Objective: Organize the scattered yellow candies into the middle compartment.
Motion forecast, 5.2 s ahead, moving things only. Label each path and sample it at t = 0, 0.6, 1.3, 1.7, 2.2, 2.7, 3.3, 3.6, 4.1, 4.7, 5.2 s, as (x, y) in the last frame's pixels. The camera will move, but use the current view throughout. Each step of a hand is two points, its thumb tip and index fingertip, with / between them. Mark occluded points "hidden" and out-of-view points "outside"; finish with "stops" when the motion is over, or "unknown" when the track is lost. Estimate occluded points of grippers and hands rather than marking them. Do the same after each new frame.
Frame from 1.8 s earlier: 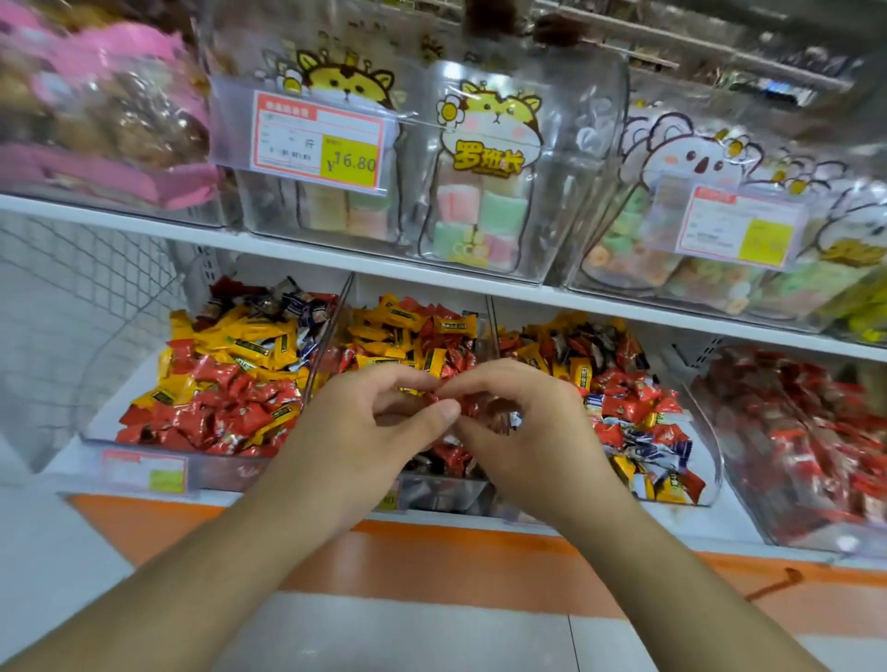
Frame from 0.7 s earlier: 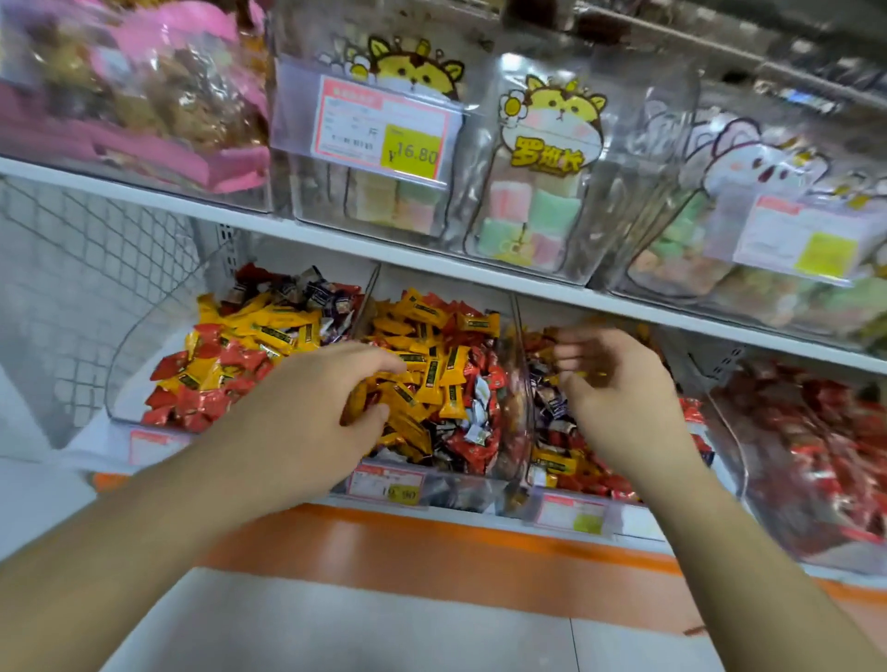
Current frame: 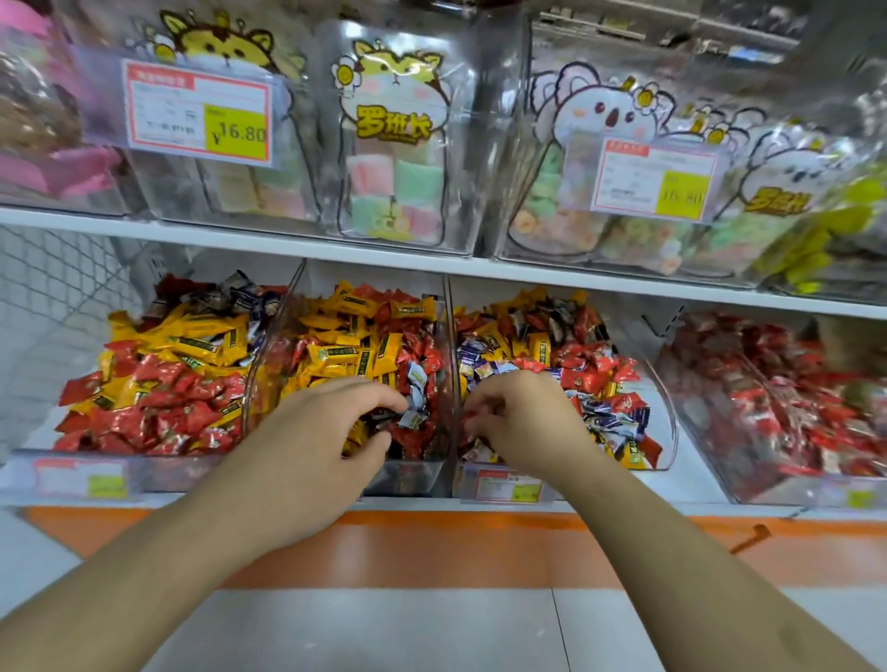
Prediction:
red wrapped candy: (474, 412) (370, 377) (122, 364) hidden hidden hidden hidden hidden hidden hidden hidden
red wrapped candy: hidden hidden hidden hidden (562, 405) (566, 402) (470, 393) (349, 378) (206, 378) hidden hidden
red wrapped candy: hidden hidden hidden hidden hidden hidden hidden hidden hidden (556, 407) (421, 403)
left hand: (393, 426)/(415, 395) (372, 396)/(377, 359) (165, 369)/(153, 327) (340, 395)/(353, 346) (467, 420)/(480, 368) (480, 428)/(493, 381) (471, 412)/(474, 350) (366, 390)/(364, 360) (255, 375)/(252, 333) (430, 409)/(446, 385) (434, 418)/(434, 399)
right hand: (473, 418)/(467, 417) (380, 389)/(379, 365) (238, 331)/(231, 331) (467, 356)/(449, 335) (546, 424)/(577, 364) (558, 413)/(565, 388) (474, 409)/(465, 379) (386, 410)/(387, 351) (391, 388)/(382, 356) (559, 412)/(560, 409) (441, 409)/(438, 378)

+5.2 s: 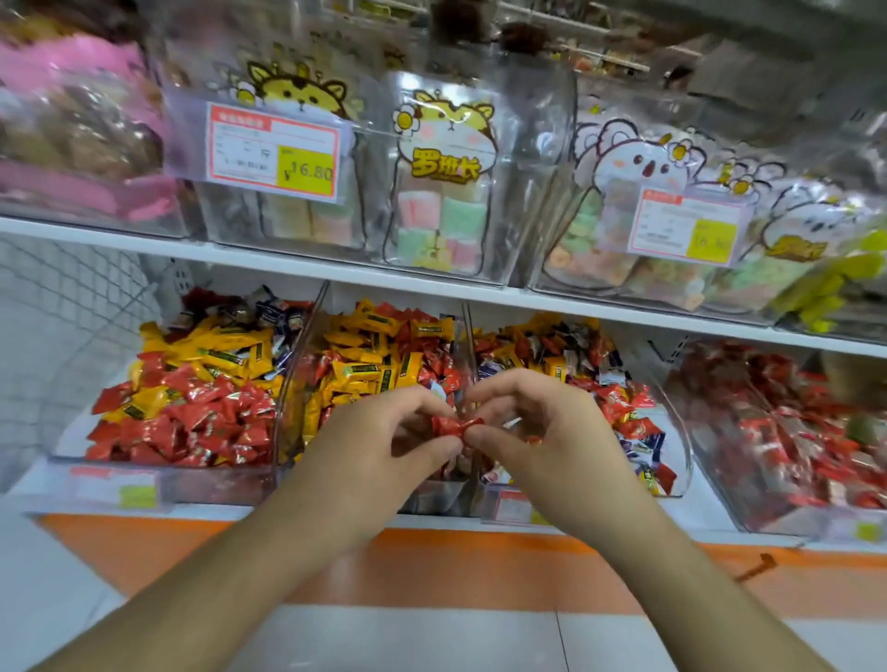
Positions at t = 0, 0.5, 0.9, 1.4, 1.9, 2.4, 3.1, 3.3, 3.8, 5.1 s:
red wrapped candy: (452, 425) (206, 390) hidden hidden hidden hidden hidden hidden hidden hidden
red wrapped candy: hidden hidden hidden (533, 412) (314, 386) hidden hidden hidden hidden hidden
red wrapped candy: hidden hidden hidden hidden hidden hidden (488, 400) (419, 410) (189, 383) hidden
left hand: (465, 441)/(465, 422) (251, 383)/(247, 336) (389, 422)/(406, 375) (436, 436)/(449, 406) (338, 397)/(337, 386) (370, 411)/(382, 350) (409, 434)/(424, 383) (390, 436)/(403, 378) (219, 390)/(216, 361) (416, 438)/(437, 415)
right hand: (469, 431)/(468, 402) (486, 386)/(468, 367) (546, 434)/(535, 414) (542, 407)/(534, 411) (406, 403)/(397, 379) (534, 393)/(532, 366) (486, 406)/(491, 369) (416, 421)/(416, 390) (330, 434)/(325, 381) (524, 422)/(518, 428)

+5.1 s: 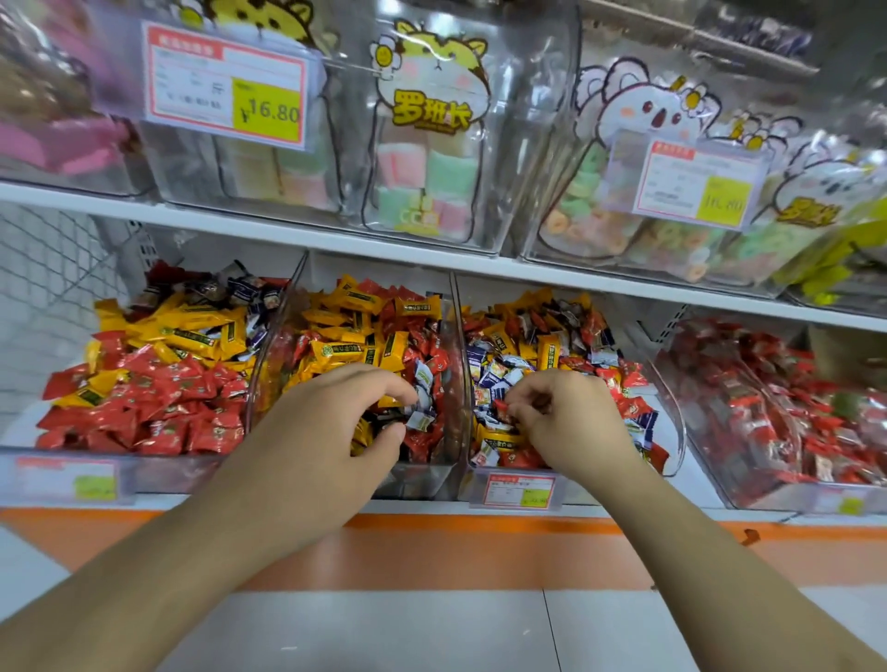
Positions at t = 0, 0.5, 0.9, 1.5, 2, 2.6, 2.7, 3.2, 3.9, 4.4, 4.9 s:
red wrapped candy: (506, 410) (386, 390) hidden hidden hidden hidden hidden hidden hidden hidden hidden
red wrapped candy: hidden hidden hidden (518, 457) (523, 443) (349, 359) (305, 347) (109, 369) hidden hidden hidden
left hand: (404, 421)/(427, 395) (394, 413)/(392, 370) (222, 368)/(221, 315) (436, 421)/(448, 388) (451, 430)/(466, 406) (342, 366)/(353, 350) (295, 355)/(313, 341) (148, 360)/(169, 319) (483, 410)/(508, 380) (511, 411)/(539, 390) (497, 413)/(523, 395)
right hand: (517, 403)/(511, 410) (407, 381)/(401, 379) (433, 351)/(413, 343) (533, 452)/(527, 445) (548, 430)/(543, 441) (377, 360)/(380, 353) (332, 347)/(334, 340) (329, 354)/(293, 327) (610, 390)/(608, 352) (590, 394)/(599, 381) (599, 382)/(591, 380)

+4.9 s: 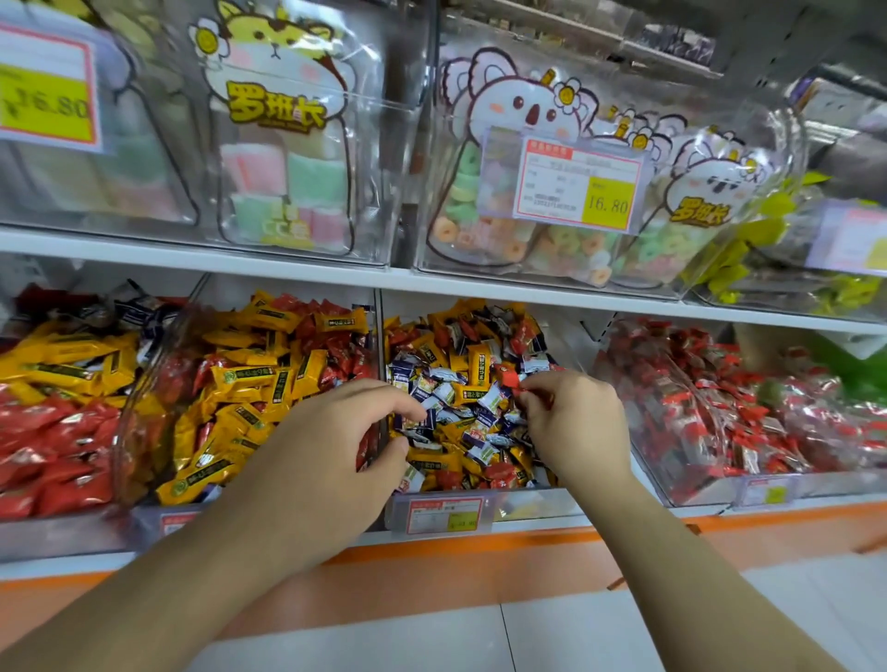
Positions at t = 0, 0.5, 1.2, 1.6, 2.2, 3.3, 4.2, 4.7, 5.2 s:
red wrapped candy: (528, 399) (358, 398) outside hidden hidden hidden hidden hidden hidden
red wrapped candy: hidden (386, 427) (75, 373) hidden hidden hidden hidden hidden hidden
red wrapped candy: hidden hidden hidden hidden hidden (516, 401) (435, 423) (396, 420) (380, 422)
red wrapped candy: hidden hidden hidden hidden hidden hidden (511, 385) (495, 387) (491, 391)
left hand: (404, 438)/(432, 417) (379, 431)/(382, 336) outside outside (389, 428)/(412, 378) (436, 439)/(447, 399) (442, 432)/(444, 413) (404, 426)/(407, 412) (387, 433)/(389, 415)
right hand: (528, 391)/(521, 389) (399, 417)/(390, 411) (74, 367)/(59, 357) (113, 357)/(94, 331) (557, 411)/(532, 367) (512, 412)/(521, 383) (558, 415)/(571, 404) (498, 396)/(497, 363) (504, 399)/(495, 368)

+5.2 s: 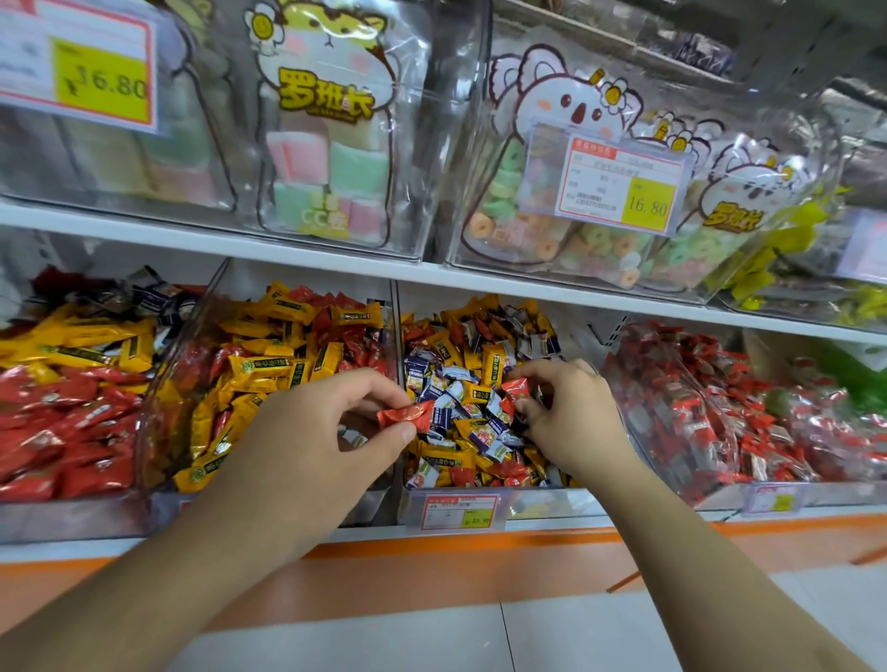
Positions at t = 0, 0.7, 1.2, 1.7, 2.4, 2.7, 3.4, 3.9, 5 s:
red wrapped candy: (406, 416) (367, 414) outside hidden hidden hidden hidden hidden hidden
red wrapped candy: (516, 389) (501, 375) outside hidden hidden hidden hidden hidden hidden
red wrapped candy: hidden hidden hidden hidden (465, 330) (463, 338) (262, 377) outside hidden
left hand: (413, 426)/(415, 409) (374, 426)/(376, 406) outside (124, 411)/(147, 354) (382, 402)/(397, 362) (380, 409)/(398, 373) (261, 387)/(264, 371) outside/(18, 340) (400, 411)/(415, 349)
right hand: (519, 398)/(511, 367) (503, 389)/(509, 373) (69, 375)/(63, 342) (271, 369)/(262, 346) (444, 338)/(452, 324) (481, 340)/(475, 332) (303, 393)/(295, 380) (96, 354)/(97, 315) (444, 334)/(437, 319)

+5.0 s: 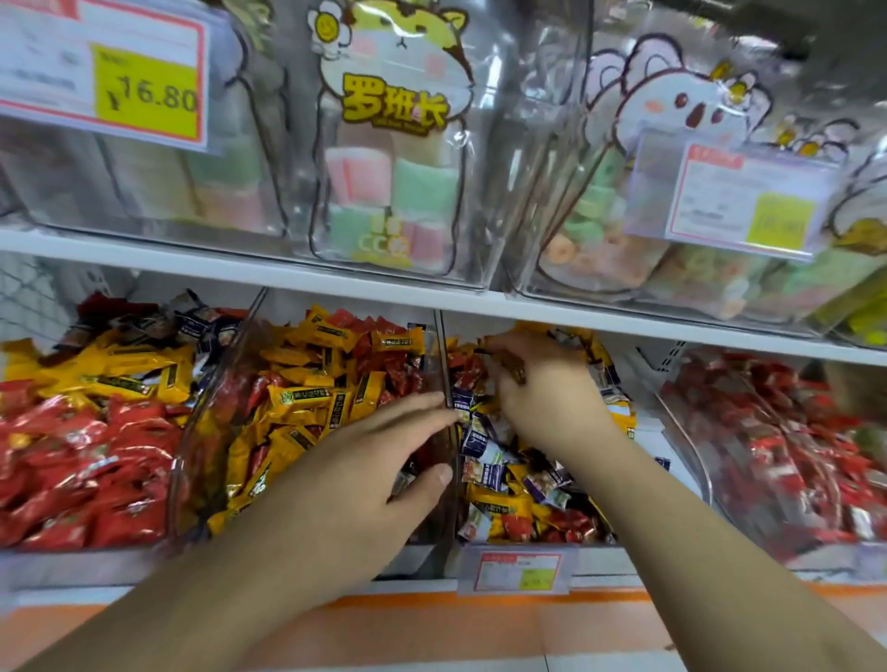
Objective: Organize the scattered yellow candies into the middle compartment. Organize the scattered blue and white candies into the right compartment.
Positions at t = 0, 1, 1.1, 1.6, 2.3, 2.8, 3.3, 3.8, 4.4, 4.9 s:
red wrapped candy: hidden (475, 370) (475, 368) (401, 401) (391, 416) (396, 417) (362, 423) (42, 418) hidden hidden
left hand: (458, 458)/(473, 386) (427, 446)/(449, 401) (424, 439)/(444, 400) (405, 408)/(402, 391) (396, 430)/(393, 413) (398, 432)/(398, 417) (366, 441)/(358, 416) (107, 434)/(78, 387) (414, 452)/(430, 381) (472, 460)/(489, 387)
right hand: (495, 363)/(486, 346) (484, 356)/(475, 354) (494, 349)/(487, 345) (468, 362)/(458, 353) (480, 379)/(466, 361) (491, 370)/(485, 365) (393, 431)/(399, 417) (318, 432)/(292, 425) (486, 361)/(470, 336) (467, 365)/(451, 352)

